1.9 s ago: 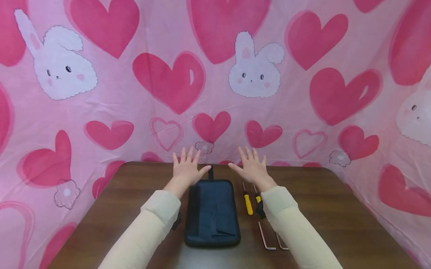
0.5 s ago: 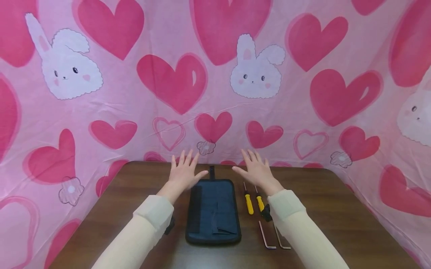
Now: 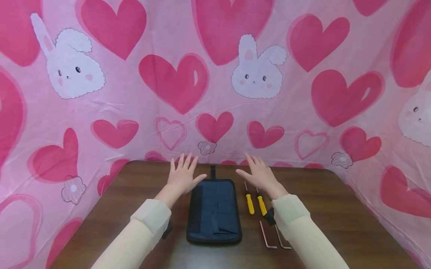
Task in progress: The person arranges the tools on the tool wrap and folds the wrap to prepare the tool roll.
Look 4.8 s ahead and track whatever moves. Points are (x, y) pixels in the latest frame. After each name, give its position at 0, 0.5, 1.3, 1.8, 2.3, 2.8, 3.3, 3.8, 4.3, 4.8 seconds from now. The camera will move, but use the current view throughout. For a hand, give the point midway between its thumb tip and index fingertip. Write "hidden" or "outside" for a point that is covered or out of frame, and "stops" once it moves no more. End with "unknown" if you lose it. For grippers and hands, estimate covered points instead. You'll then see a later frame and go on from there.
yellow-handled screwdriver: (249, 198) (249, 198) (249, 198) (249, 198) (249, 198) (249, 198) (249, 198) (246, 196) (236, 194) (228, 198)
right hand: (242, 164) (244, 168) (245, 179) (247, 187) (249, 193) (248, 196) (249, 202) (248, 199) (240, 199) (232, 203)

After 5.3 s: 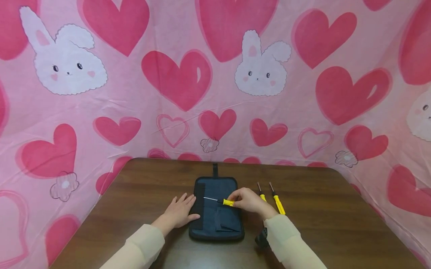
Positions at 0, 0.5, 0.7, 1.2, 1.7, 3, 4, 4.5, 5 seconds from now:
yellow-handled screwdriver: (226, 202) (225, 206) (225, 206) (226, 208) (225, 208) (216, 210) stops
right hand: (229, 206) (228, 209) (229, 210) (230, 211) (228, 211) (219, 212) (224, 206) (236, 199) (249, 194)

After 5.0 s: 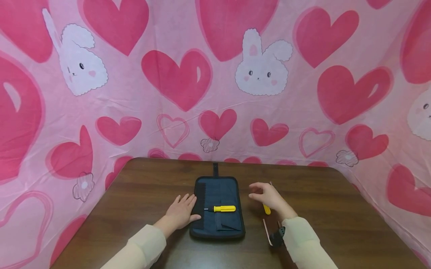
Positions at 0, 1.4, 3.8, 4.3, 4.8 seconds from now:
yellow-handled screwdriver: (266, 208) (264, 198) (249, 193) (240, 193) (236, 195)
right hand: (250, 193) (263, 199) (247, 194) (238, 195) (234, 196)

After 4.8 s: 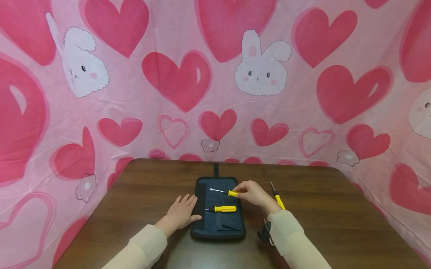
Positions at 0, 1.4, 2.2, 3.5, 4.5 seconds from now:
yellow-handled screwdriver: (231, 194) (226, 202) (221, 204) stops
right hand: (234, 196) (230, 205) (223, 206) (219, 207) (243, 190)

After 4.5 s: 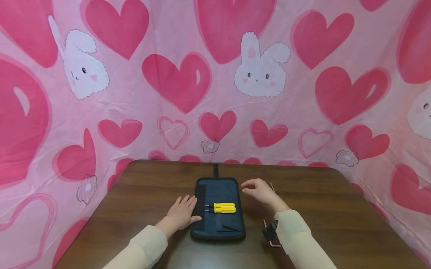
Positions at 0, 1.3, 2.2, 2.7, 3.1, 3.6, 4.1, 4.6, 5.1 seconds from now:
yellow-handled screwdriver: (272, 185) (272, 185) (278, 197) (277, 198) (276, 194) (268, 187) (260, 182) (250, 183) (242, 185)
right hand: (242, 190) (275, 192) (279, 202) (280, 203) (278, 200) (270, 190) (262, 186) (250, 186) (242, 187)

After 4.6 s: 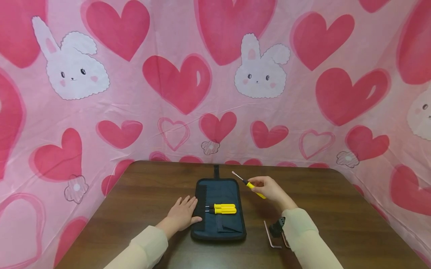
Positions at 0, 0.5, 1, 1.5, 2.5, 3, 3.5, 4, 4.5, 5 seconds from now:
yellow-handled screwdriver: (251, 186) (243, 188) (234, 191) (229, 196) (227, 200) (223, 200) (218, 202) stops
right hand: (251, 187) (243, 189) (235, 193) (230, 199) (227, 202) (224, 202) (219, 203) (219, 204) (222, 198) (233, 192)

